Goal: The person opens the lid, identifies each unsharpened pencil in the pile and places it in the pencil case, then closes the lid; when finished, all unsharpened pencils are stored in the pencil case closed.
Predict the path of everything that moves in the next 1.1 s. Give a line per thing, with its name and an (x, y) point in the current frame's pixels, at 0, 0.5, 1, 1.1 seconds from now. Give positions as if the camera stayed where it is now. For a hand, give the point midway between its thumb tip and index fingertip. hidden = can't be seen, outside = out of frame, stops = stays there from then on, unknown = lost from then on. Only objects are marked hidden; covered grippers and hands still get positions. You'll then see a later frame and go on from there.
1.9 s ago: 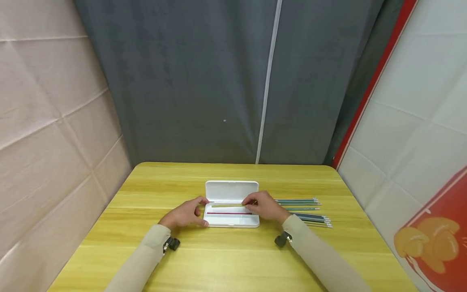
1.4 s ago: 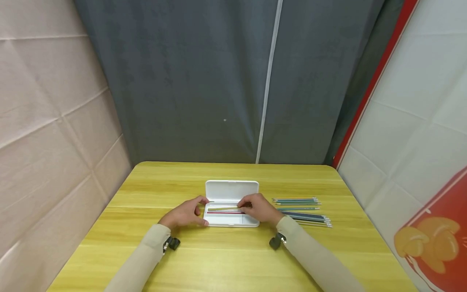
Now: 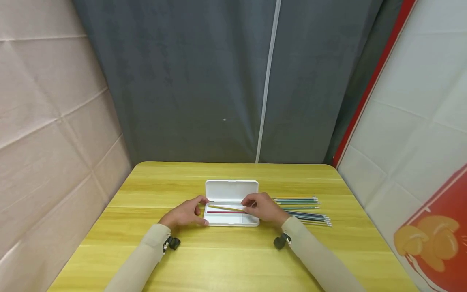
right hand: (243, 210) (251, 208) (264, 205) (268, 205)

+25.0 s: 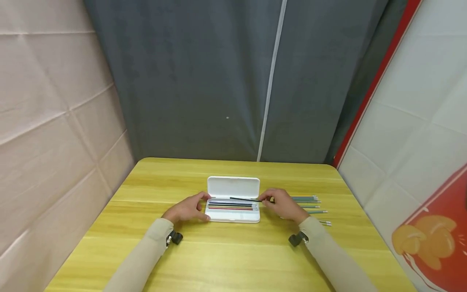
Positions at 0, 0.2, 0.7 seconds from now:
dark green pencil: (251, 200) (246, 199) (238, 199)
right hand: (261, 203) (256, 203) (247, 203)

